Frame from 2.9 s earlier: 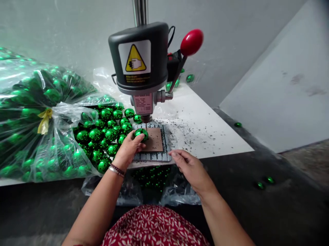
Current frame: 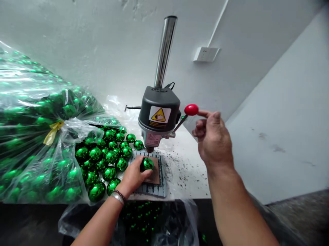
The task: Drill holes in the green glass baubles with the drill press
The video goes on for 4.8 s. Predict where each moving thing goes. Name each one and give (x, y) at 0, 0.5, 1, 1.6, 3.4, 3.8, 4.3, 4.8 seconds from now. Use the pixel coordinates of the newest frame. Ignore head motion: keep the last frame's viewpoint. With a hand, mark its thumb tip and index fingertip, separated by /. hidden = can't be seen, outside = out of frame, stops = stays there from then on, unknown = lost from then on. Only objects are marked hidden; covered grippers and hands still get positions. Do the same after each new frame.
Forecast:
drill press feed lever with red knob: (191, 110) (189, 112) (188, 128) (186, 154) (190, 130) (190, 129) (191, 128) (194, 127)
shiny green bauble: (114, 187) (114, 187) (114, 187) (114, 187) (118, 180) (130, 172) (137, 164) (140, 161)
left hand: (150, 170)/(148, 159) (151, 171)/(148, 161) (150, 171)/(147, 159) (151, 171)/(147, 159) (122, 187)/(120, 170) (126, 170)/(130, 163) (138, 163)/(137, 156) (144, 161)/(140, 153)
right hand: (215, 116)/(192, 113) (186, 91)/(179, 107) unknown

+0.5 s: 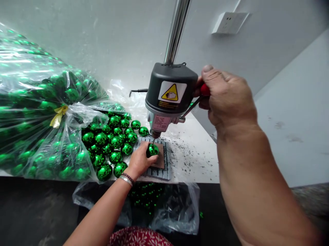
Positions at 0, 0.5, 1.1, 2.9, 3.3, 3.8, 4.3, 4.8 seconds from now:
drill press feed lever with red knob: (205, 91) (202, 110) (199, 138) (206, 110) (206, 109) (207, 109) (210, 108) (216, 107)
shiny green bauble: (120, 169) (120, 169) (120, 169) (124, 163) (136, 157) (142, 149) (145, 146) (147, 149)
left hand: (156, 156)/(153, 146) (155, 156)/(152, 145) (156, 156)/(152, 145) (128, 170)/(126, 154) (132, 155)/(135, 149) (143, 148)/(142, 141) (150, 147)/(145, 139) (152, 152)/(147, 143)

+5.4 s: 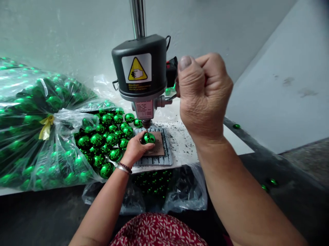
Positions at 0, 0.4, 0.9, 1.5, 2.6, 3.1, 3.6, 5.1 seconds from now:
drill press feed lever with red knob: (190, 83) (191, 104) (187, 117) (184, 110) hidden (182, 83) (186, 80) (185, 62)
shiny green bauble: hidden (128, 133) (128, 133) (128, 133) (126, 143) (131, 140) (142, 138) (146, 138)
left hand: (153, 144)/(147, 131) (153, 145)/(147, 132) (154, 145)/(147, 132) (154, 146)/(148, 132) (124, 151)/(124, 139) (132, 146)/(127, 132) (145, 139)/(141, 131) (148, 138)/(142, 132)
right hand: (186, 60)/(187, 83) (185, 92)/(182, 104) (180, 109)/(179, 114) (181, 95)/(180, 107) unknown

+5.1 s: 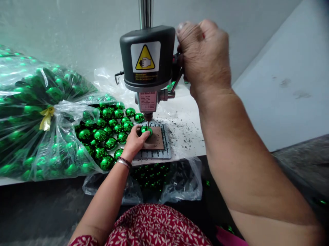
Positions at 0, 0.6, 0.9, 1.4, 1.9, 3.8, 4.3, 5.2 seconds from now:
drill press feed lever with red knob: (191, 53) (191, 53) (192, 58) (197, 94) (195, 106) (188, 70) (188, 70) (192, 66)
shiny green bauble: (147, 132) (149, 136) (150, 135) (150, 135) (150, 136) (154, 157) hidden hidden
shiny green bauble: (119, 154) (119, 154) (119, 154) (119, 154) (119, 154) (119, 154) (124, 152) (131, 131)
left hand: (149, 132)/(143, 126) (152, 140)/(147, 128) (153, 140)/(147, 128) (153, 141)/(147, 128) (153, 140)/(147, 128) (146, 160)/(151, 153) (129, 155)/(128, 142) (128, 131)/(128, 123)
right hand: (181, 21)/(190, 45) (183, 22)/(190, 46) (182, 24)/(190, 49) (188, 75)/(187, 92) (186, 90)/(185, 102) (187, 32)/(189, 59) (190, 32)/(189, 57) (192, 31)/(193, 57)

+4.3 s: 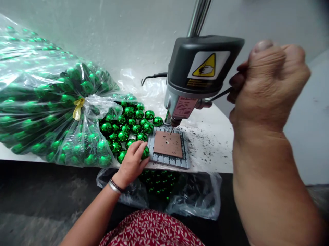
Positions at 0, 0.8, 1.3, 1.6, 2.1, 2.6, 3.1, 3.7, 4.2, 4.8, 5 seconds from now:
drill press feed lever with red knob: (248, 79) (254, 76) (258, 74) (260, 73) (257, 77) (255, 95) (242, 113) (231, 123) (250, 84) (252, 73) (252, 71)
shiny green bauble: (143, 152) (153, 133) (162, 136) (166, 137) (168, 140) (169, 140) (169, 141) (170, 140) (168, 141) (169, 196) hidden
left hand: (147, 156)/(148, 143) (151, 132)/(149, 124) (166, 140)/(162, 128) (168, 144)/(166, 130) (172, 145)/(170, 133) (172, 145)/(169, 132) (172, 146)/(169, 133) (172, 147)/(168, 132) (171, 147)/(168, 134) (150, 130)/(144, 123) (151, 127)/(146, 125)
right hand: (268, 40)/(251, 66) (270, 39)/(256, 67) (268, 38)/(257, 67) (270, 39)/(261, 66) (269, 45)/(256, 71) (266, 72)/(254, 91) (259, 91)/(245, 112) (242, 112)/(235, 122) (265, 54)/(249, 82) (271, 36)/(249, 68) (274, 35)/(252, 69)

